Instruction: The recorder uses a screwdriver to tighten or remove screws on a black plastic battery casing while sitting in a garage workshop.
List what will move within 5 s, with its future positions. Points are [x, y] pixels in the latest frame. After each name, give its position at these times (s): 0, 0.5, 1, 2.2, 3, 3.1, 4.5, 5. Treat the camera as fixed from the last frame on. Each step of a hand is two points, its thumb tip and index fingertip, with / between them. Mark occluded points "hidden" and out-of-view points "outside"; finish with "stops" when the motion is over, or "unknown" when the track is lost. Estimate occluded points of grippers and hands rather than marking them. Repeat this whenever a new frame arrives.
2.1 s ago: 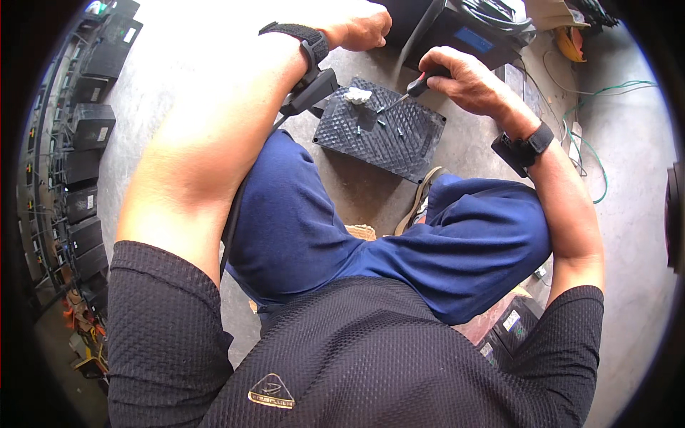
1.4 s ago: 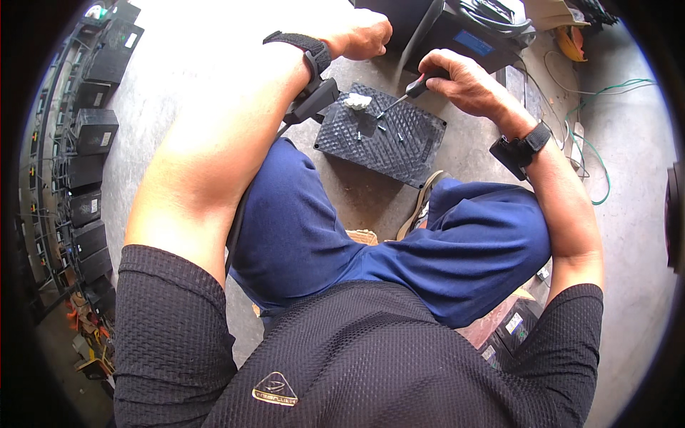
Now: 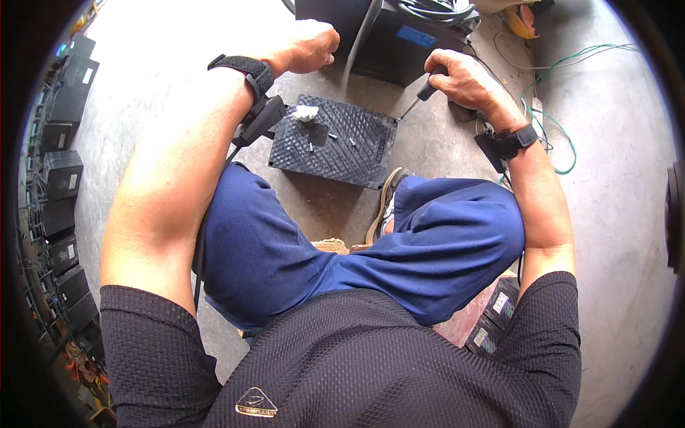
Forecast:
screwdriver with black and red handle: [425, 92] [421, 94] [417, 96] [409, 112] stops
left hand: [330, 57]/[327, 51] [329, 59]/[326, 51] [330, 61]/[327, 52] [331, 71]/[327, 58] [334, 71]/[330, 61] [334, 70]/[329, 61] stops
right hand: [437, 77]/[430, 68] [428, 79]/[425, 70] [423, 83]/[418, 76] [418, 115]/[410, 105] [413, 112]/[415, 105] [412, 111]/[415, 105] [410, 109]/[407, 99] [413, 112]/[411, 99]

